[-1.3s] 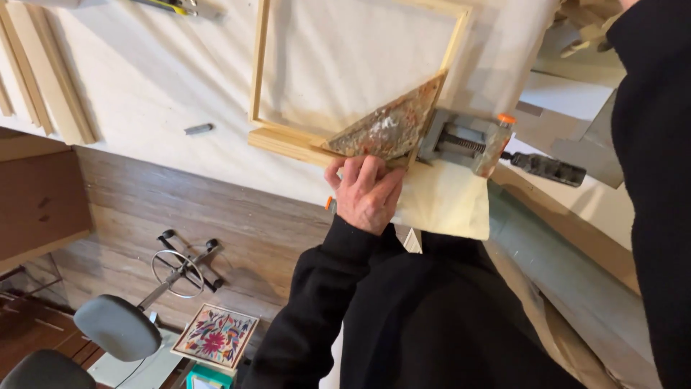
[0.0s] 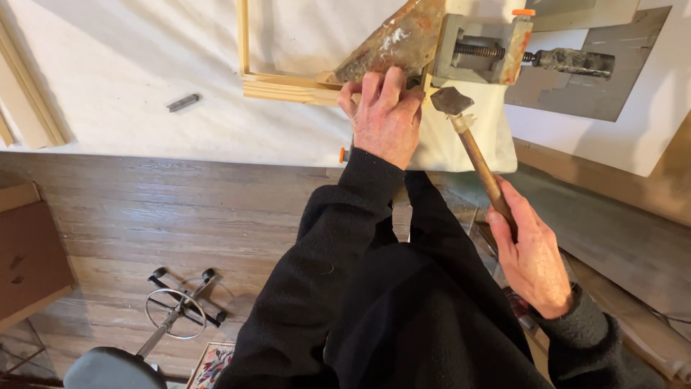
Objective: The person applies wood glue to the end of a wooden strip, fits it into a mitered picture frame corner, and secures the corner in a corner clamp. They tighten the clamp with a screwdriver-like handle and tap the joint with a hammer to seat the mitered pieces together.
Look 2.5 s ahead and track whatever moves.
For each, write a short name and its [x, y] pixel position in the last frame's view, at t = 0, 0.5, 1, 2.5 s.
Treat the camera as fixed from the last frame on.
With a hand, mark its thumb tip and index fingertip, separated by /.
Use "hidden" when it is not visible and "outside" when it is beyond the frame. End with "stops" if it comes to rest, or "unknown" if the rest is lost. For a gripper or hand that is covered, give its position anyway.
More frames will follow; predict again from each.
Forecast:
wooden-handled hammer: [476, 158] [478, 156] [472, 153] [504, 158]
right hand: [493, 216]/[503, 182] [491, 213]/[502, 178] [486, 213]/[496, 176] [510, 227]/[522, 186]

